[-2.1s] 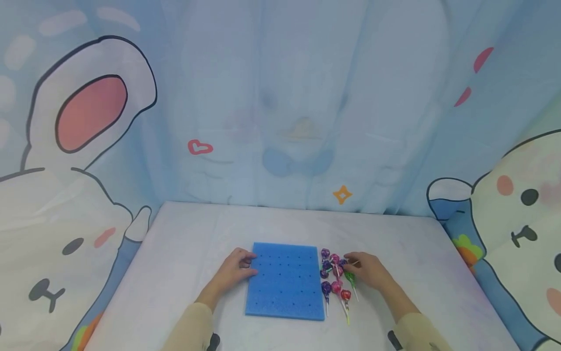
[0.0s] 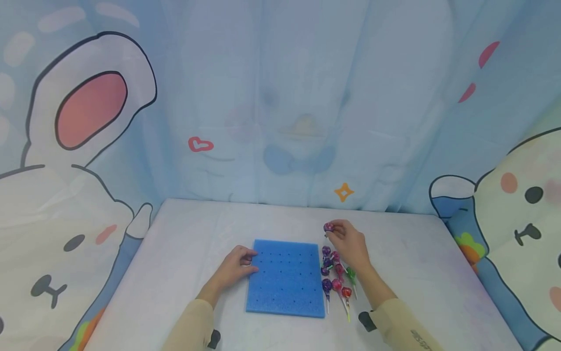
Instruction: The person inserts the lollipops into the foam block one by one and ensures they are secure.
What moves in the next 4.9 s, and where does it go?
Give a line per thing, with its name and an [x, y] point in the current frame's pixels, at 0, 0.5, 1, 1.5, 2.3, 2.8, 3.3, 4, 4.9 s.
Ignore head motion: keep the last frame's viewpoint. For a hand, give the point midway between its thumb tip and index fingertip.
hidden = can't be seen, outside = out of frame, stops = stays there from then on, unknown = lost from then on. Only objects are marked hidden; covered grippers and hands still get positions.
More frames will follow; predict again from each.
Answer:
purple and red wrapped lollipop: [328, 228] [320, 228] [313, 230] [298, 231] [272, 235] [266, 238] [265, 240] stops
right hand: [343, 226] [335, 226] [327, 228] [313, 229] [287, 233] [282, 235] [280, 237] stops

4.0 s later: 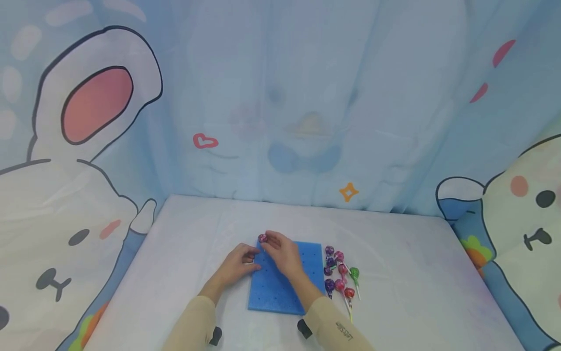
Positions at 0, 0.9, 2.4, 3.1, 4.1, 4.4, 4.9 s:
right hand: [280, 236] [280, 235] [332, 237] [358, 238] [369, 259] [369, 265] [368, 267]

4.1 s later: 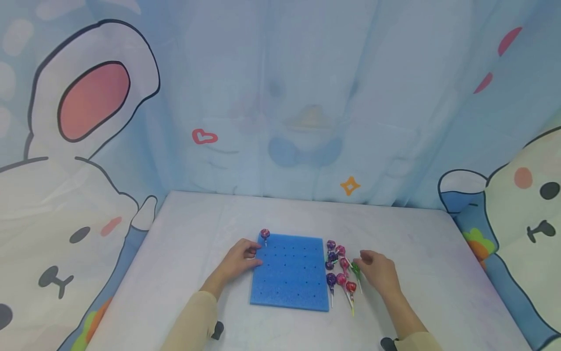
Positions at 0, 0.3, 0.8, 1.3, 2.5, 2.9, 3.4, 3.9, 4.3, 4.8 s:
green wrapped lollipop: [356, 267] [355, 267] [356, 265] [355, 265] [340, 227] [324, 228] [310, 228] [298, 229] [291, 230] [288, 234]
right hand: [371, 253] [371, 259] [370, 262] [369, 264] [353, 224] [337, 224] [323, 225] [312, 226] [305, 227] [302, 231]

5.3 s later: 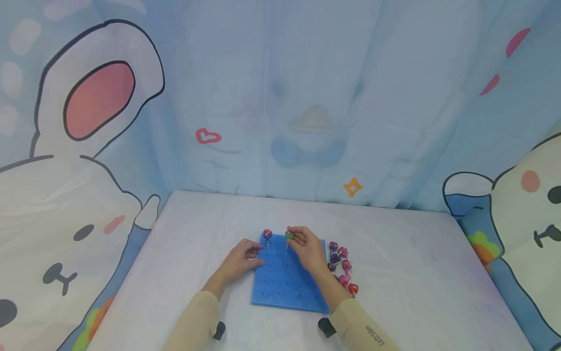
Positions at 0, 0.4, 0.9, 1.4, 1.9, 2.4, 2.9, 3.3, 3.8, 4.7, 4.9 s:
right hand: [303, 233] [304, 234] [305, 234] [305, 234] [304, 234] [310, 230] [329, 228] [341, 228] [354, 230] [359, 243] [358, 244]

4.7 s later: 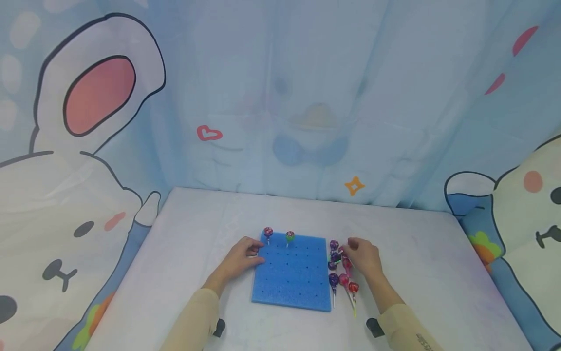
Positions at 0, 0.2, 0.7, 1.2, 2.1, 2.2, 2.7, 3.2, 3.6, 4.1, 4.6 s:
pink wrapped lollipop: [343, 251] [343, 250] [344, 248] [345, 247] [348, 240] [348, 237] [341, 225] [329, 225] [320, 226] [311, 227] [310, 231]
right hand: [360, 242] [359, 243] [359, 245] [359, 246] [361, 235] [361, 233] [355, 222] [342, 222] [334, 223] [325, 223] [324, 228]

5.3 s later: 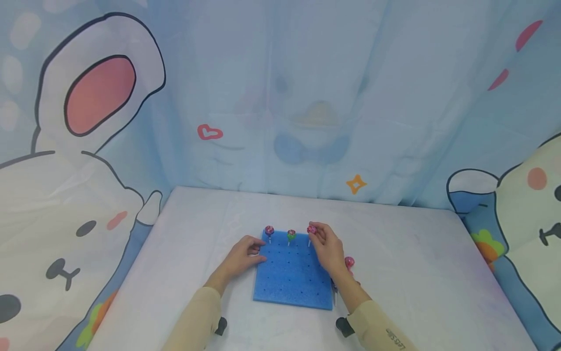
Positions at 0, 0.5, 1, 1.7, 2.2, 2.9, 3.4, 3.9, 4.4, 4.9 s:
right hand: [325, 227] [324, 231] [323, 232] [323, 233] [328, 225] [349, 223] [364, 229] [368, 240] [366, 250] [363, 255]

